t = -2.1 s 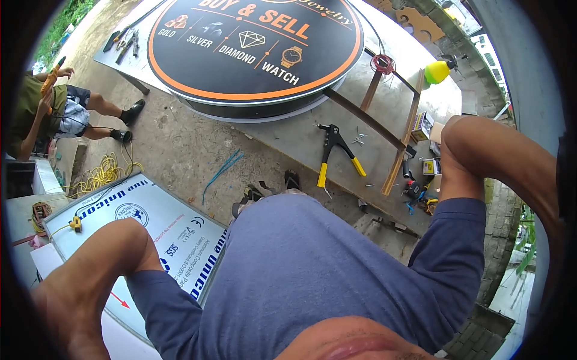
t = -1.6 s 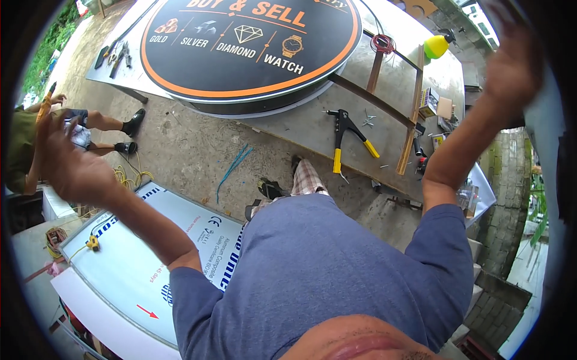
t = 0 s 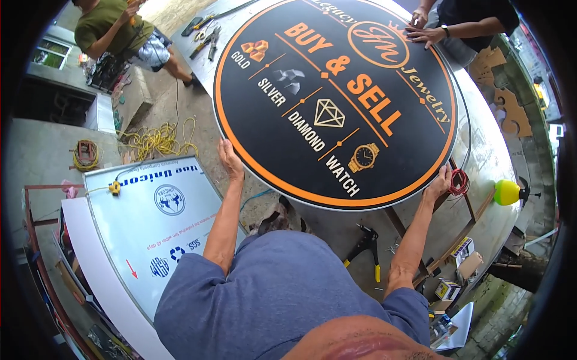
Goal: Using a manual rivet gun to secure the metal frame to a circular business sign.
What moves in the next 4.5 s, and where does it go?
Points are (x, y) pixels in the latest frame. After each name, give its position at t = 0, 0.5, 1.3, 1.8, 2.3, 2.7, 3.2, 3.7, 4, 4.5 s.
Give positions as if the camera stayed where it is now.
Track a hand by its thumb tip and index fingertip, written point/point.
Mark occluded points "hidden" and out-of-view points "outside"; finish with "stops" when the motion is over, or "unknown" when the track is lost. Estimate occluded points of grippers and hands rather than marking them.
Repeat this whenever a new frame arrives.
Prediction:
black rivet gun with yellow handles: (369, 243) (369, 243) (367, 247) (342, 248) (263, 202) (189, 165) (177, 144) (196, 102) (207, 85) (226, 75)
left hand: (225, 140)/(226, 134) (218, 111)/(225, 110) (221, 127)/(221, 122) (341, 230)/(351, 196) (235, 152)/(257, 154) (169, 136)/(182, 133) (163, 122)/(174, 116) (192, 92)/(199, 95) (205, 73)/(211, 77) (224, 62)/(226, 66)
right hand: (446, 165)/(448, 160) (410, 232)/(415, 231) (356, 257)/(377, 253) (343, 274)/(332, 252) (279, 215)/(266, 197) (192, 193)/(203, 178) (181, 162)/(189, 160) (195, 111)/(198, 116) (202, 95)/(208, 98) (217, 107)/(224, 109)

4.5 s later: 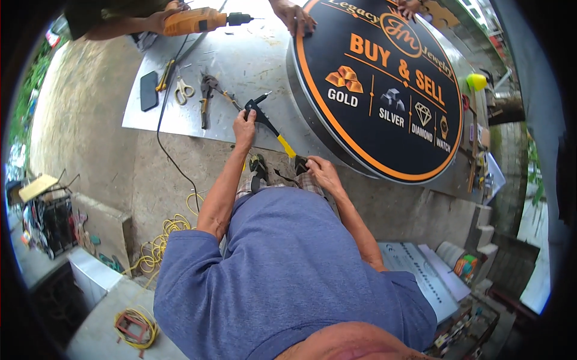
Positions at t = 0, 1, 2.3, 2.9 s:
black rivet gun with yellow handles: (263, 124) (272, 126) (298, 106) (298, 106)
left hand: (255, 111)/(253, 114) (270, 123)/(256, 112) (446, 202)/(440, 178) (435, 171)/(445, 164)
right hand: (309, 163)/(307, 160) (321, 7)/outside (319, 0)/outside (317, 8)/(303, 4)

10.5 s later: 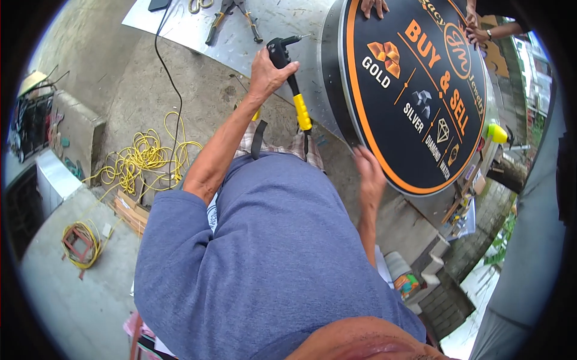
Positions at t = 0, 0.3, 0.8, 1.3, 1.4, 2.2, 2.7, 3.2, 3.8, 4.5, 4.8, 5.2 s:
black rivet gun with yellow handles: (283, 72) (298, 72) (291, 47) (301, 40) (303, 39) (307, 43) (300, 39) (303, 35) (310, 32) (310, 37) stops
left hand: (299, 66)/(277, 54) (307, 64)/(296, 57) (287, 18)/(308, 29) unknown
right hand: (364, 160)/(365, 148) (301, 111)/(310, 96) (318, 93)/(318, 86) (335, 148)/(329, 148) (335, 152)/(329, 152) unknown

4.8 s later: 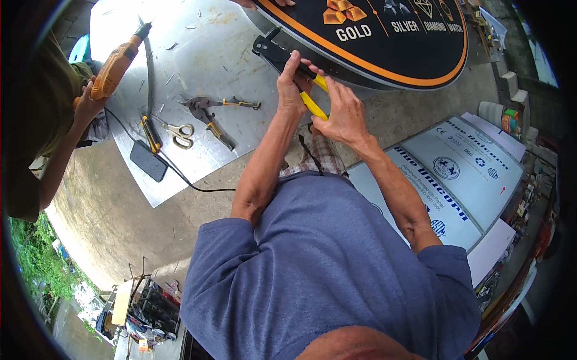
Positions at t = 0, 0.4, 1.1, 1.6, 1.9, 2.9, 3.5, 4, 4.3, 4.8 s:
black rivet gun with yellow handles: (287, 67) (285, 64) (282, 62) (284, 66) (282, 66) (288, 62) (273, 80) (244, 107) (222, 127) (211, 189)
left hand: (292, 53)/(308, 63) (298, 57)/(303, 60) (284, 60)/(303, 60) (303, 49)/(304, 60) (286, 86)/(291, 67) (302, 51)/(305, 57) (287, 62)/(288, 74) (244, 109)/(245, 99) (224, 140)/(221, 120) (205, 200)/(208, 190)
right hand: (318, 113)/(329, 77) (319, 90)/(322, 78) (297, 116)/(325, 75) (312, 104)/(318, 82) (330, 81)/(331, 71) (313, 110)/(324, 72) (303, 115)/(306, 94) (276, 117)/(278, 118) (262, 125)/(266, 125) (155, 89)/(151, 86)

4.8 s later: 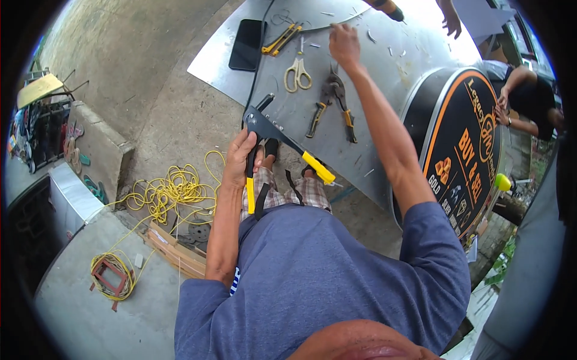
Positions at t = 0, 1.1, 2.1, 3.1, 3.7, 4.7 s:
black rivet gun with yellow handles: (269, 137) (230, 142) (353, 167) (381, 165) (381, 166) (392, 198)
black smartphone: (247, 45) (247, 45) (247, 45) (287, 46) (314, 65) (314, 65)
yellow utility knife: (282, 39) (282, 39) (282, 39) (308, 44) (332, 61) (332, 61)
cream-handled scissors: (298, 71) (298, 71) (298, 71) (302, 72) (325, 90) (325, 90)
small silver blind rivet: (315, 45) (263, 107) hidden hidden hidden (417, 174)
left hand: (255, 137)/(263, 133) (203, 133)/(226, 127) (299, 94)/(296, 92) (287, 61)/(253, 34) (386, 143)/(385, 149) (404, 176)/(399, 185)
right hand: (332, 32)/(332, 27) (271, 93)/(262, 87) (370, 187)/(364, 192) (394, 186)/(384, 187) (403, 193)/(395, 190) (434, 188)/(438, 181)

